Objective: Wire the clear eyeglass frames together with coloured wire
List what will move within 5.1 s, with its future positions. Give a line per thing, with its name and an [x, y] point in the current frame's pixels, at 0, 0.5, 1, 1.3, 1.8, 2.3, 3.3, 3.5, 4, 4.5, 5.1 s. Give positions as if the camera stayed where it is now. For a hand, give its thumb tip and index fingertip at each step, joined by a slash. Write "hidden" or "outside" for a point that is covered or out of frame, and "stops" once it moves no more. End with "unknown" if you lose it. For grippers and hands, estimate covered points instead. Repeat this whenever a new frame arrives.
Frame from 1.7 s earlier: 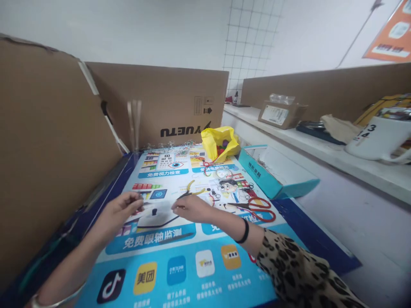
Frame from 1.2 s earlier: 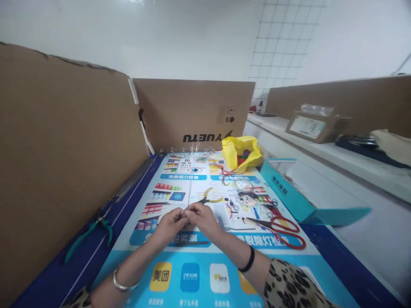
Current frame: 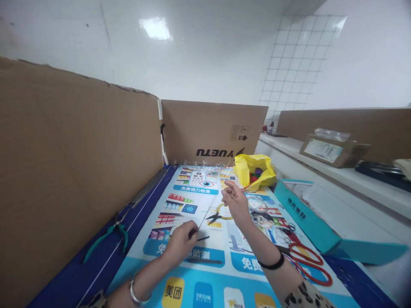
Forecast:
few thin silver wire strands: [209, 208] [213, 210] [204, 211] [203, 204] [205, 207] [198, 208] [202, 205] [202, 206] [205, 207] [202, 210] [198, 214]
left hand: [193, 234]/[196, 237] [194, 235]/[197, 237] [181, 223]/[184, 224] [181, 221]/[184, 224] [186, 222]/[186, 226] [173, 215]/[175, 219] [179, 217]/[181, 220] [179, 217]/[181, 220] [180, 218]/[181, 220] [156, 208]/[159, 208] [152, 209]/[155, 208]
right hand: [223, 191]/[224, 183] [227, 188]/[226, 190] [223, 200]/[224, 202] [222, 196]/[223, 197] [225, 192]/[226, 193] [221, 200]/[222, 201] [226, 195]/[225, 191] [225, 196]/[223, 191] [223, 196]/[224, 198] unknown

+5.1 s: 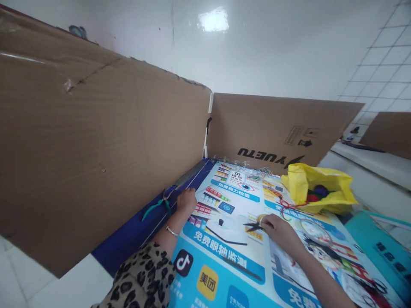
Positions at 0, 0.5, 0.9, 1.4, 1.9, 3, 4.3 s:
few thin silver wire strands: [236, 216] [237, 216] [239, 216] [241, 206] [259, 216] [248, 209] [269, 226]
left hand: [192, 196]/[194, 195] [201, 171]/[201, 171] unknown
right hand: [262, 223]/[263, 228] [260, 222]/[255, 227] [259, 223]/[253, 225] [261, 216]/[258, 219] [274, 213]/[272, 210] [250, 226]/[248, 233] [290, 214]/[288, 216]

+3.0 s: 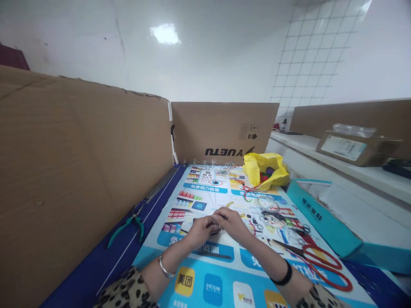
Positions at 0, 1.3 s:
few thin silver wire strands: [213, 201] [228, 210]
right hand: [215, 215]/[215, 222] [238, 195]/[238, 197]

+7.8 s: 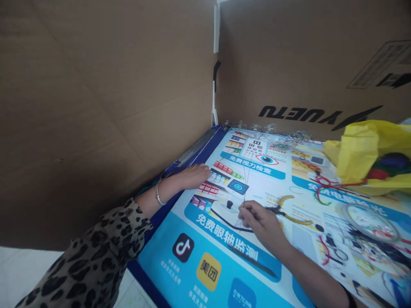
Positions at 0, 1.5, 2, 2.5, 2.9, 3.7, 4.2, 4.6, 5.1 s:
bundle of straight grey wires: [193, 152] [193, 152] [193, 152] [193, 152] [193, 152] [207, 138] [204, 144] [204, 150] [208, 146]
left hand: [204, 177]/[206, 180] [226, 266]/[230, 263] [209, 204]/[209, 205] [200, 154]/[193, 153] [202, 151]/[198, 145] [203, 152]/[200, 149] [200, 154]/[197, 151] [207, 162]/[200, 156] [204, 157]/[200, 154]

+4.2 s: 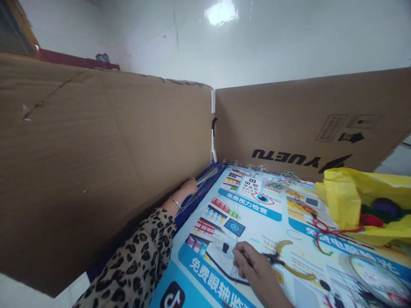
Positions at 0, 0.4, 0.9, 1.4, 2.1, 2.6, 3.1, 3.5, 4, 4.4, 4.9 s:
bundle of straight grey wires: [202, 180] [202, 185] [206, 182] [199, 181] [205, 184] [201, 185] [198, 186] [198, 171] [186, 180] [183, 182] [163, 167]
left hand: [198, 189]/[196, 185] [205, 197]/[199, 191] [202, 192]/[199, 188] [197, 188]/[193, 191] [199, 192]/[197, 188] [196, 193]/[194, 193] [196, 195]/[194, 193] [197, 181]/[191, 185] [194, 190]/[188, 192] [191, 188]/[187, 192] [177, 172]/[172, 172]

